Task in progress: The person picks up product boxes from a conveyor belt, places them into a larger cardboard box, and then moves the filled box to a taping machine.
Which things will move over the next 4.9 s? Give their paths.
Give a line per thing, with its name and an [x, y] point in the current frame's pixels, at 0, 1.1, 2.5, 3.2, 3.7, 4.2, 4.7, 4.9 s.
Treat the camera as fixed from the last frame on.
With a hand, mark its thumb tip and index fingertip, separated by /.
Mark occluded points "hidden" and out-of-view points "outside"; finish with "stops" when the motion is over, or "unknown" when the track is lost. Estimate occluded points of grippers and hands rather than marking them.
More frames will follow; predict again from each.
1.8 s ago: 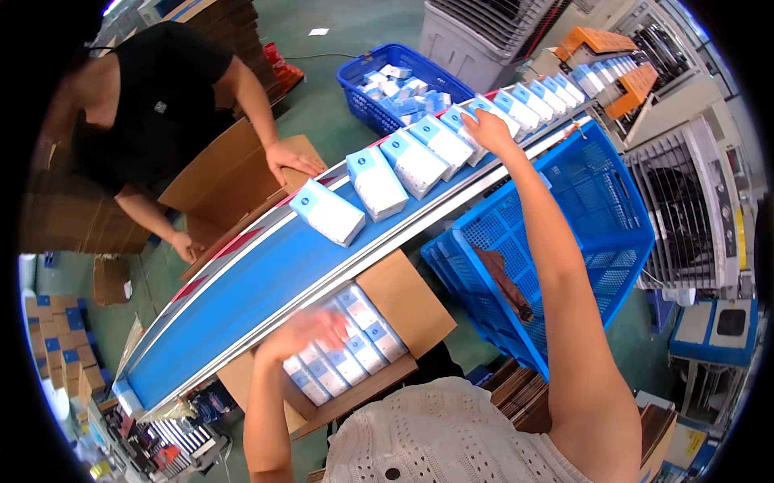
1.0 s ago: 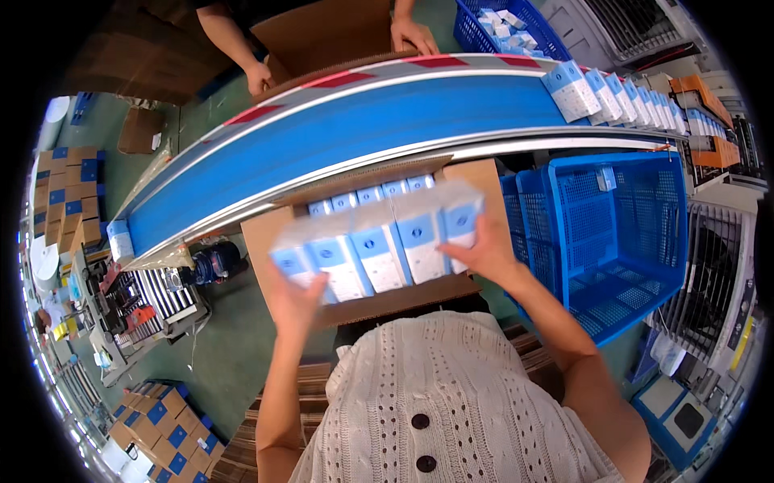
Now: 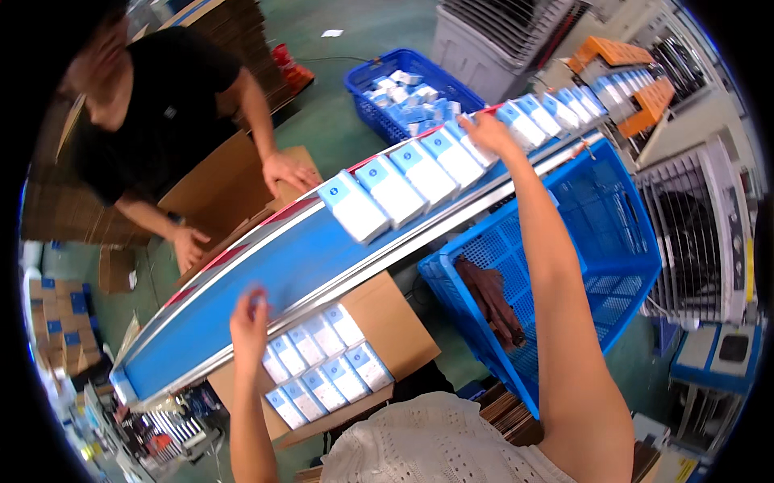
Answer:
row of five blue-and-white packs: [422, 171] [270, 387] hidden hidden hidden hidden hidden hidden
brown cardboard box: [322, 365] [322, 365] [323, 368] [315, 402] [216, 451] [151, 412] [142, 418] [136, 418]
left hand: [263, 300]/[261, 287] [263, 370]/[259, 365] [287, 384]/[267, 379] [266, 412]/[277, 406] [185, 459]/[191, 458] [139, 414]/[135, 416] [146, 419]/[139, 419] [154, 425]/[148, 422]
right hand: [458, 119]/[475, 122] [341, 325]/[349, 323] [362, 355]/[371, 349] [307, 363]/[316, 365] [234, 421]/[237, 423] [161, 391]/[170, 398] [144, 409]/[148, 400] [146, 418]/[152, 415]

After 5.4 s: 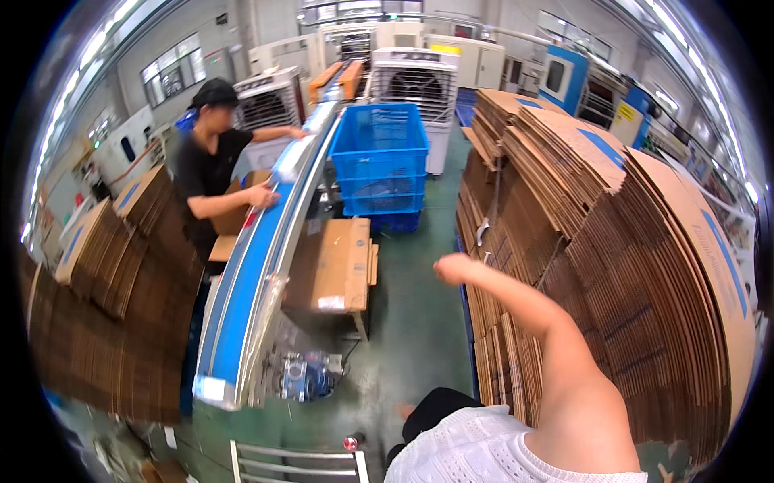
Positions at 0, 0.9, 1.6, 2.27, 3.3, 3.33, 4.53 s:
brown cardboard box: [578, 145] [522, 102] [482, 98] [316, 86] [323, 178] [325, 180] [335, 180]
left hand: [333, 443]/[323, 441] [365, 374]/[367, 381] [376, 182]/[385, 188] [299, 166]/[291, 163] [358, 200]/[353, 196] [359, 205]/[352, 201] [359, 202]/[345, 198]
right hand: [442, 276]/[444, 272] [530, 106]/[540, 113] [436, 124]/[444, 127] [328, 141]/[332, 137] [299, 184]/[300, 185] [303, 186]/[303, 185] [343, 186]/[333, 188]

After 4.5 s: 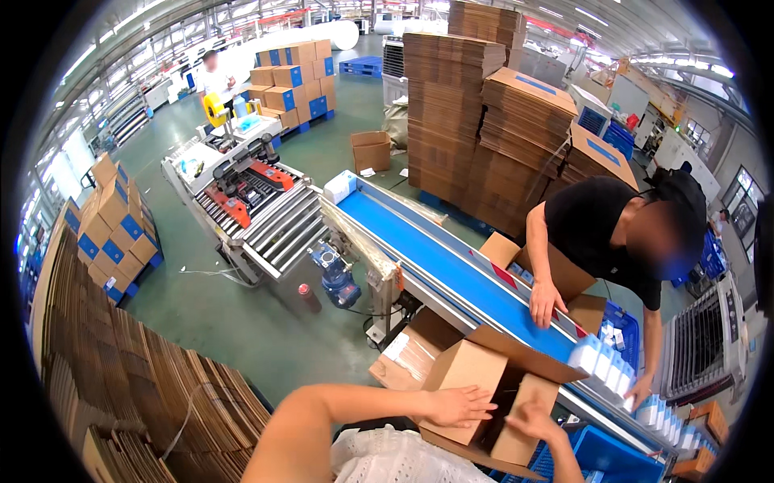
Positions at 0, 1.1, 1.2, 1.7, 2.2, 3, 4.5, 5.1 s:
brown cardboard box: [493, 398] [467, 379] [445, 367] [442, 373] [481, 393] [463, 380] [449, 383] [459, 391]
left hand: [464, 424]/[486, 411] [447, 357]/[451, 335] [404, 329]/[403, 315] [365, 330]/[381, 338] [449, 351]/[453, 329] [403, 354]/[404, 324] [395, 364]/[391, 342] [413, 363]/[406, 346]
right hand: [512, 420]/[525, 408] [559, 397]/[558, 400] [546, 398]/[545, 407] [489, 417]/[499, 393] [437, 399]/[449, 403] [491, 423]/[498, 419] [637, 421]/[635, 422] [635, 410]/[636, 410]

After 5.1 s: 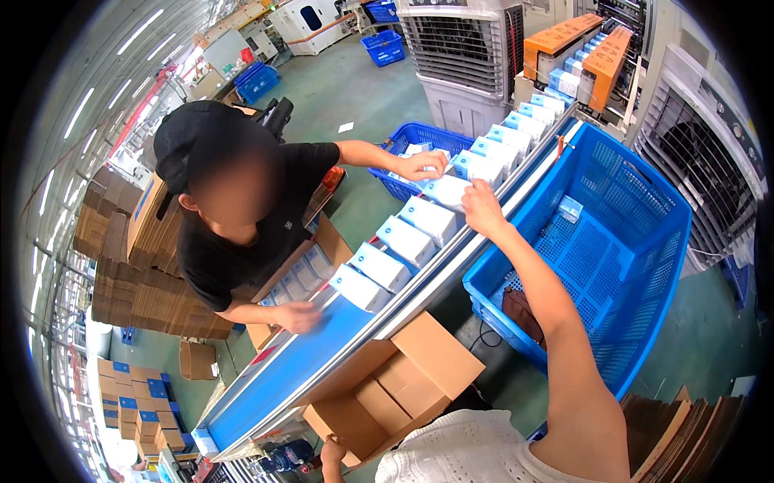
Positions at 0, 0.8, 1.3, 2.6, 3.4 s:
brown cardboard box: [387, 394] [380, 392] [393, 387] [405, 395] [382, 392]
single blue-and-white pack: hidden [522, 130] [522, 130] [445, 52] [387, 257]
left hand: [343, 437]/[330, 434] [352, 440]/[346, 433] [350, 447]/[355, 439] [356, 455]/[353, 439] [358, 400]/[358, 390]
right hand: [464, 203]/[465, 201] [425, 367]/[431, 362] [525, 164]/[526, 163] [446, 89]/[449, 87] [392, 287]/[400, 280]

